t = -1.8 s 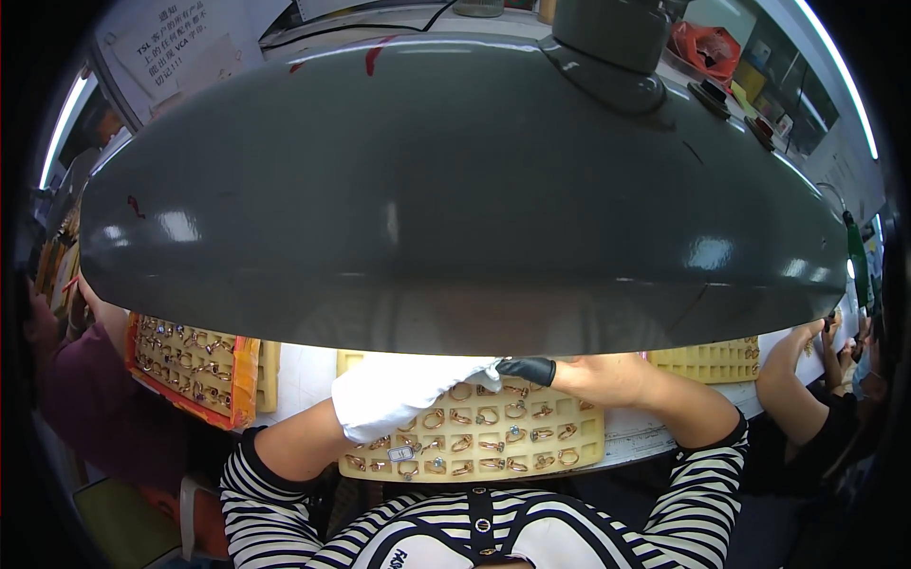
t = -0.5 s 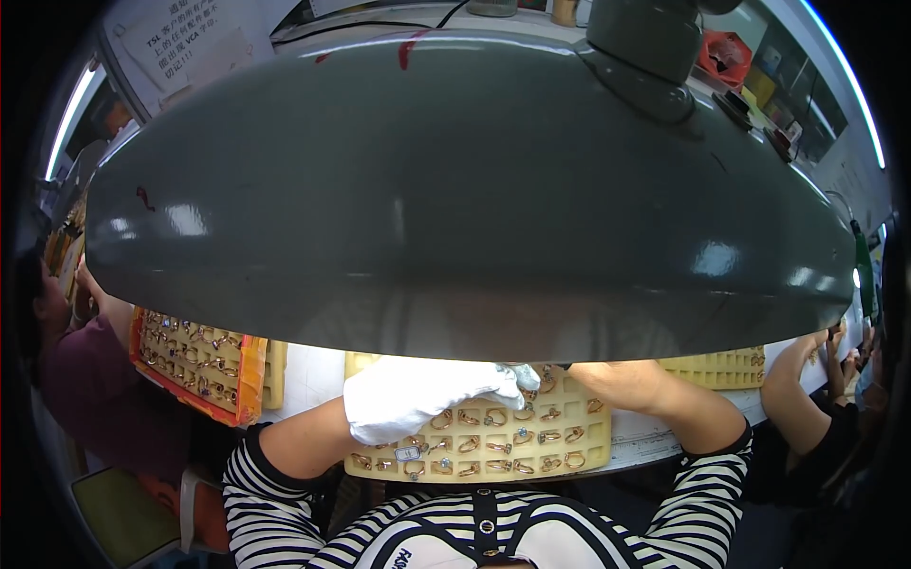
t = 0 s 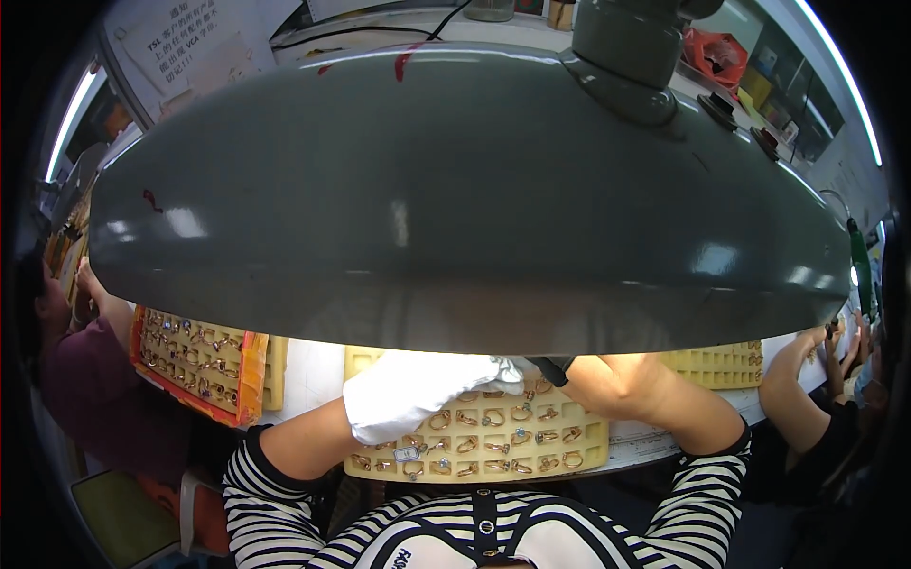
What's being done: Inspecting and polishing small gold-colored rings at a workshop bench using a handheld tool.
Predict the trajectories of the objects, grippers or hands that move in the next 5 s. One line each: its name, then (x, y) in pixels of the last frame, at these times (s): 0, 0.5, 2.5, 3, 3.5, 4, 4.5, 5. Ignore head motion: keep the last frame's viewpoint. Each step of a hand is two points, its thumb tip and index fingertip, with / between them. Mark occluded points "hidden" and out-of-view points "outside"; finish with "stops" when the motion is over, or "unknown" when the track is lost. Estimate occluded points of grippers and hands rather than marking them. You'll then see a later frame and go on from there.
left hand: (482, 366)/(496, 365) (488, 370)/(522, 372) (460, 378)/(488, 369) (479, 370)/(501, 375) (459, 389)/(487, 358) (455, 394)/(484, 370) (459, 395)/(485, 376) (453, 403)/(488, 371)
right hand: (569, 354)/(564, 354) (540, 360)/(524, 337) unknown

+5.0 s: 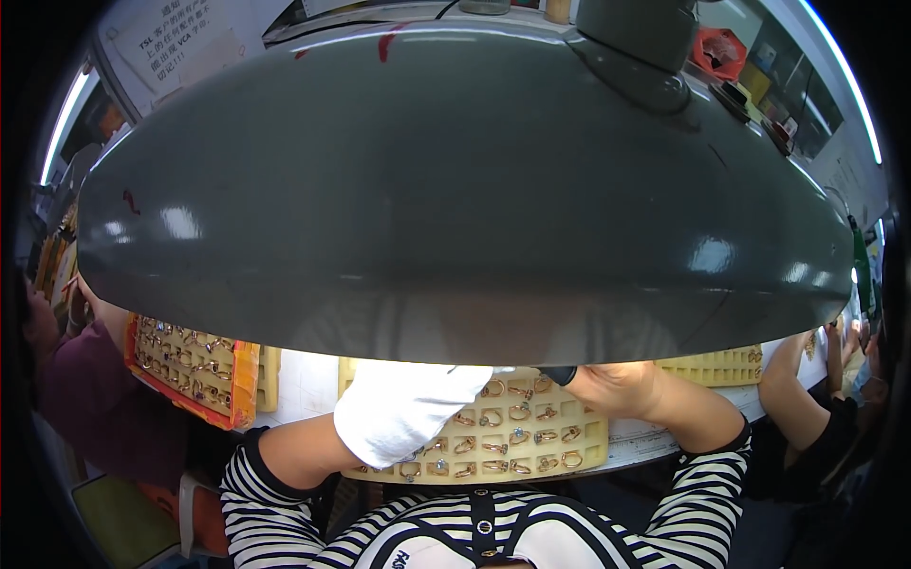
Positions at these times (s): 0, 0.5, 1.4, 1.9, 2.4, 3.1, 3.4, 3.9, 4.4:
left hand: (450, 403)/(485, 370) (462, 396)/(481, 370) (456, 397)/(484, 369) (453, 397)/(483, 370) (455, 404)/(482, 375) (449, 402)/(477, 376) (451, 399)/(480, 377) (455, 400)/(487, 373) (472, 368)/(484, 350)
right hand: (552, 354)/(530, 336) (557, 352)/(534, 340) (554, 366)/(541, 347) (553, 360)/(540, 339) (562, 356)/(542, 339) (548, 370)/(529, 352) (548, 367)/(532, 352) (552, 360)/(536, 345) (562, 369)/(572, 359)

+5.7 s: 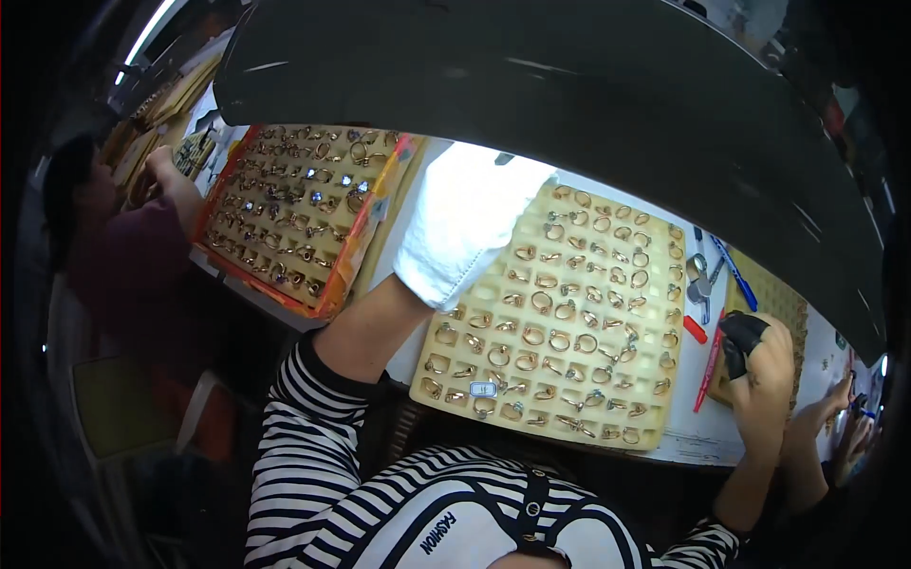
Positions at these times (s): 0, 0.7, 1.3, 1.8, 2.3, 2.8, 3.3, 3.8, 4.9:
left hand: (520, 204)/(539, 165) (523, 217)/(521, 198) (565, 317)/(591, 304) (600, 333)/(594, 319) (596, 334)/(610, 320) (596, 333)/(619, 314) (561, 335)/(596, 308) (609, 333)/(601, 318) (590, 331)/(604, 320)
right hand: (735, 360)/(737, 338) (520, 328)/(520, 317) (643, 328)/(636, 303) (651, 338)/(660, 344) (641, 333)/(619, 300) (639, 328)/(625, 308) (646, 316)/(622, 320) (642, 320)/(621, 328) (634, 334)/(630, 322)

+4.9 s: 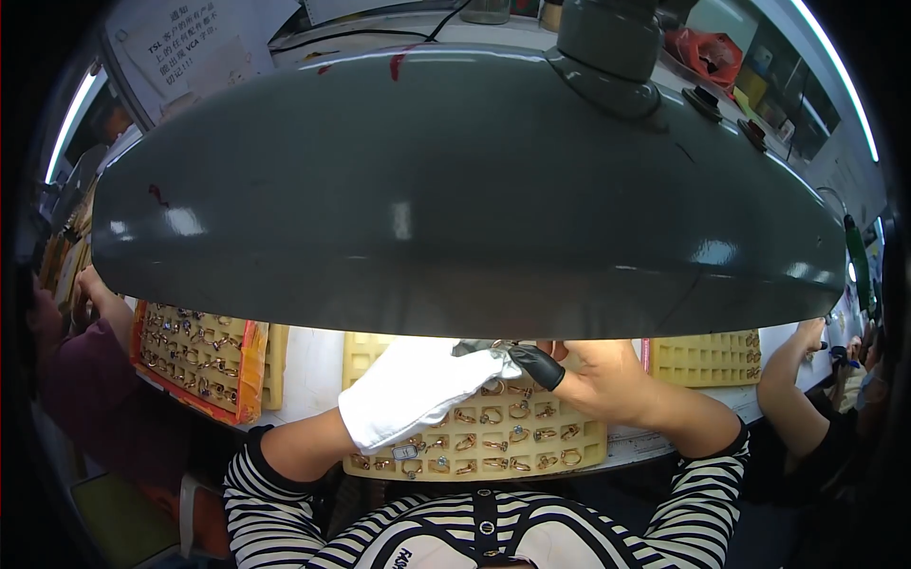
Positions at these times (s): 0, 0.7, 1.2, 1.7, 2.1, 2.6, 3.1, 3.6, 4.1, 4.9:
left hand: (483, 373)/(501, 355) (489, 363)/(504, 357) (487, 359)/(504, 365) (482, 354)/(504, 364) (476, 370)/(498, 368) (470, 377)/(503, 376) (461, 387)/(493, 367) (471, 380)/(493, 354) (488, 364)/(506, 361) (486, 363)/(508, 365)
right hand: (532, 362)/(528, 349) (539, 352)/(525, 342) (531, 358)/(518, 343) (531, 367)/(514, 344) (522, 373)/(511, 340) (517, 367)/(502, 355) (520, 373)/(512, 353) (533, 365)/(516, 340) (535, 356)/(525, 354) (534, 360)/(518, 349)

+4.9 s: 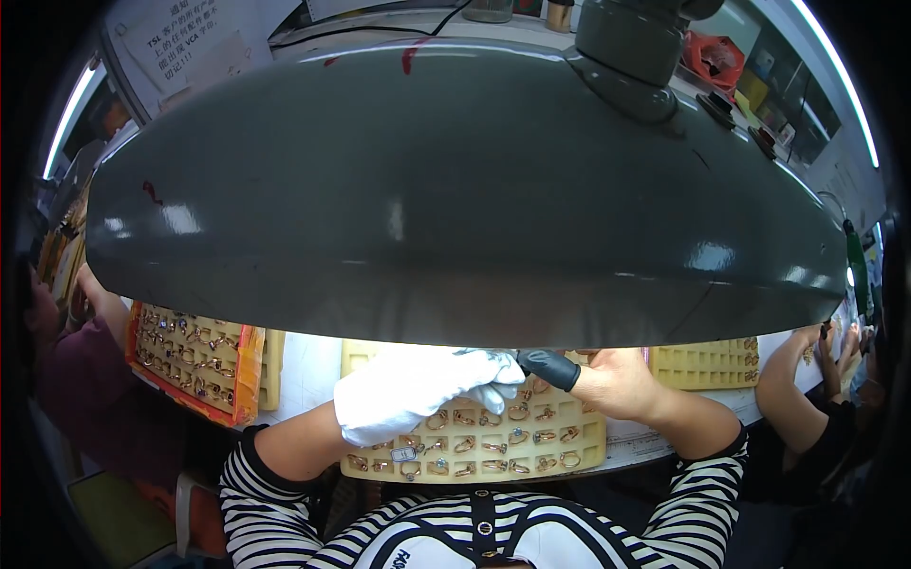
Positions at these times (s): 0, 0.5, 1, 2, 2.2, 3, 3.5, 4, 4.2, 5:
left hand: (489, 364)/(510, 367) (490, 364)/(503, 357) (484, 360)/(504, 370) (507, 381)/(517, 380) (503, 377)/(520, 384) (484, 387)/(493, 368) (474, 385)/(490, 361) (465, 380)/(500, 350) (468, 379)/(503, 346) (470, 381)/(497, 352)
right hand: (536, 362)/(520, 351) (542, 353)/(521, 337) (528, 378)/(513, 351) (519, 375)/(516, 352) (516, 378)/(519, 358) (538, 371)/(520, 354) (547, 370)/(535, 351) (549, 356)/(541, 334) (545, 355)/(535, 336) (549, 365)/(541, 344)

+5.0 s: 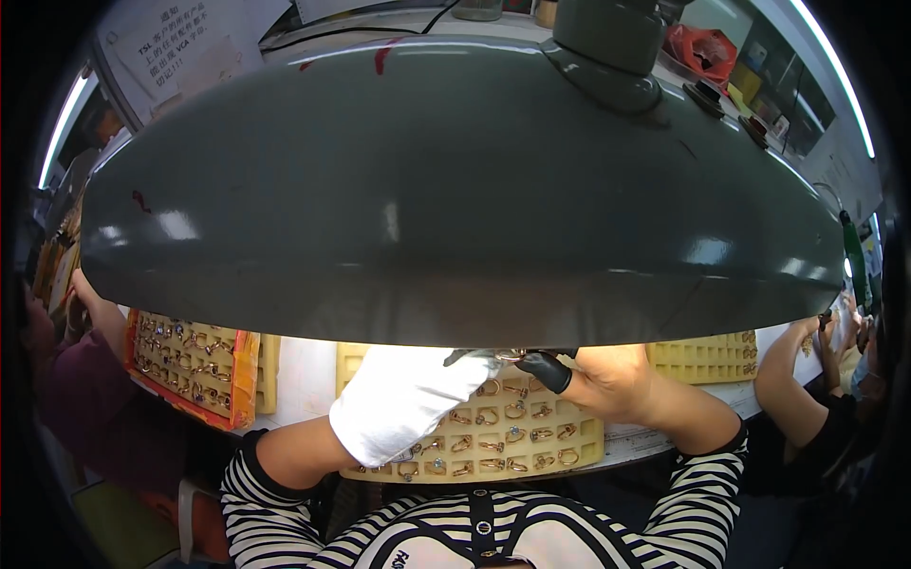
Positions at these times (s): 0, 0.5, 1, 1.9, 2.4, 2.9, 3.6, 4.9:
small gold ring: (510, 356) (504, 356) (507, 358) (511, 356) (508, 357) (524, 342) (533, 334) (540, 314)
left hand: (463, 381)/(489, 351) (452, 389)/(476, 365) (450, 389)/(471, 363) (458, 394)/(475, 367) (464, 388)/(481, 358) (469, 378)/(492, 347) (507, 353)/(505, 338) (517, 334)/(510, 324)
right hand: (542, 363)/(533, 342) (534, 369)/(534, 353) (539, 368)/(540, 351) (540, 361)/(527, 341) (549, 357)/(544, 346) (545, 355)/(540, 340) (542, 349)/(552, 340) (568, 323)/(563, 316)

